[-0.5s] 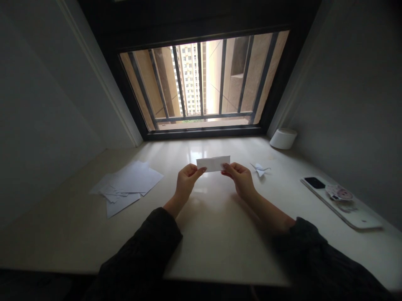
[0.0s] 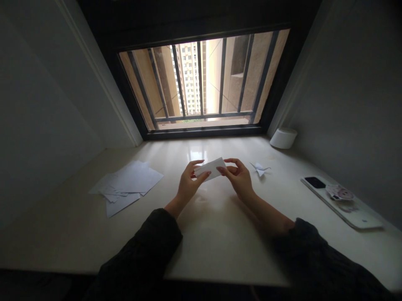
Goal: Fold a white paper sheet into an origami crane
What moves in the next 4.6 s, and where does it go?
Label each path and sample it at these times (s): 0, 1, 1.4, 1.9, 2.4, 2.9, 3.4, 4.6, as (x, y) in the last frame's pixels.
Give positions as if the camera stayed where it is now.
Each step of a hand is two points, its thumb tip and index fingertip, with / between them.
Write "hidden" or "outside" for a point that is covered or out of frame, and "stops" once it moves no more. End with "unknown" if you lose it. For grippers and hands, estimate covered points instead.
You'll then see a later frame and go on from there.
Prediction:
small white folded paper sheet: (210, 170) (209, 178) (211, 177) (212, 178) (213, 173) (211, 172) (212, 166) (208, 170)
left hand: (210, 174)/(203, 162) (209, 174)/(208, 168) (210, 175)/(208, 167) (211, 176)/(210, 169) (209, 173)/(206, 166) (206, 171)/(204, 165) (214, 176)/(211, 172) (210, 178)/(208, 177)
right hand: (220, 168)/(224, 162) (216, 172)/(215, 167) (218, 170)/(217, 163) (220, 169)/(218, 163) (212, 176)/(217, 182) (212, 177)/(214, 181) (215, 173)/(218, 180) (222, 167)/(221, 175)

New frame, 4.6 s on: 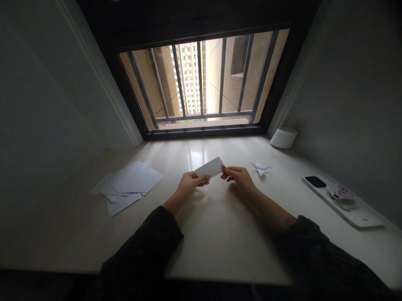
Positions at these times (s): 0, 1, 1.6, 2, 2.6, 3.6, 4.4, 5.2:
small white folded paper sheet: (209, 169) (211, 166) (212, 165) (213, 166) (212, 167) (212, 168) (215, 171) (218, 175)
left hand: (211, 177)/(209, 176) (212, 176)/(212, 177) (204, 168)/(203, 171) (199, 167)/(199, 169) (197, 168)/(199, 172) (203, 168)/(201, 167) (207, 171)/(201, 159) (210, 171)/(211, 179)
right hand: (223, 166)/(222, 175) (214, 178)/(216, 181) (214, 178)/(215, 181) (215, 178)/(216, 180) (215, 178)/(216, 180) (218, 173)/(222, 161) (218, 172)/(220, 168) (224, 164)/(224, 173)

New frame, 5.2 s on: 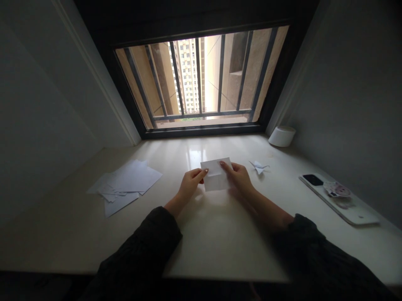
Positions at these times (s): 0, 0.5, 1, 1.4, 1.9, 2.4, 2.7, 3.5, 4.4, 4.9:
small white folded paper sheet: (215, 174) (211, 171) (213, 172) (211, 171) (207, 167) (212, 169) (214, 169) (211, 168) (211, 172) (213, 174)
left hand: (207, 170)/(209, 177) (201, 167)/(203, 172) (204, 169)/(206, 172) (206, 172)/(207, 171) (204, 170)/(198, 161) (204, 172)/(201, 164) (205, 170)/(206, 170) (205, 170)/(207, 170) (207, 171)/(209, 165) (207, 171)/(212, 170)
right hand: (222, 163)/(221, 171) (224, 162)/(222, 170) (223, 162)/(221, 171) (220, 165)/(217, 169) (213, 174)/(211, 174) (212, 175)/(210, 173) (211, 175)/(210, 172) (212, 174)/(221, 158) (210, 179)/(207, 167) (210, 181)/(205, 171)

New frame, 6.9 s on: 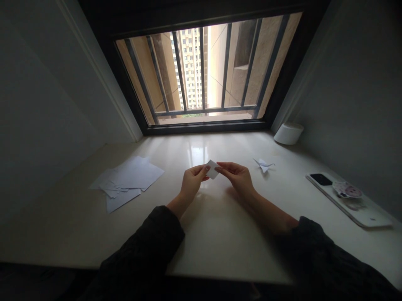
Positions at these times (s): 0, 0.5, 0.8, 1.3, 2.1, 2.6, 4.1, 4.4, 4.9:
small white folded paper sheet: (212, 169) (215, 173) (218, 177) (218, 177) (214, 167) (217, 170) (212, 170) (213, 174) (217, 178)
left hand: (210, 167)/(212, 166) (215, 170)/(216, 166) (216, 172)/(218, 170) (215, 171)/(218, 169) (213, 169)/(215, 170) (216, 172)/(217, 172) (209, 168)/(212, 170) (210, 171)/(212, 172) (215, 176)/(215, 178)
right hand: (218, 169)/(217, 163) (218, 169)/(217, 162) (219, 169)/(216, 166) (218, 169)/(217, 166) (217, 170)/(216, 170) (217, 170)/(219, 174) (219, 167)/(217, 172) stops

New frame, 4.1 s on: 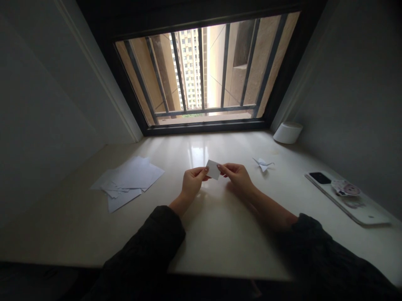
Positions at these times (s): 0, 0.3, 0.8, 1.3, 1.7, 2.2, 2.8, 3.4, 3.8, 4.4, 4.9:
small white folded paper sheet: (213, 170) (214, 174) (218, 178) (218, 178) (219, 176) (220, 175) (213, 169) (213, 169) (211, 170) (210, 165) (213, 164)
left hand: (210, 167)/(212, 169) (211, 170)/(213, 171) (216, 175)/(216, 177) (216, 174)/(216, 179) (219, 178)/(219, 179) (222, 179)/(221, 181) (211, 172)/(212, 170) (211, 166)/(214, 169) (208, 164)/(211, 163) (209, 165)/(203, 154) (211, 169)/(212, 160)
right hand: (219, 166)/(217, 171) (216, 170)/(214, 170) (218, 168)/(216, 172) (216, 170)/(214, 171) (216, 169)/(216, 171) (218, 168)/(218, 169) (218, 168)/(217, 167) (222, 169)/(219, 168) (212, 181)/(210, 173) (218, 171)/(215, 162) (217, 173)/(216, 164)

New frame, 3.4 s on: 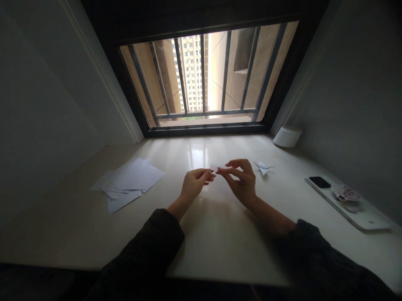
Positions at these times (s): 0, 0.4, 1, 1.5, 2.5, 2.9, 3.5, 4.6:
left hand: (211, 169)/(214, 172) (208, 167)/(211, 166) (209, 168)/(203, 157) (211, 173)/(212, 163) (215, 179)/(213, 167) (213, 177)/(212, 166) (213, 180)/(211, 166) (210, 172)/(208, 170)
right hand: (222, 172)/(219, 172) (212, 184)/(210, 176) (218, 175)/(215, 165) (217, 176)/(216, 167) (216, 175)/(215, 168) (216, 176)/(214, 167) (217, 175)/(215, 166) (216, 174)/(216, 170)

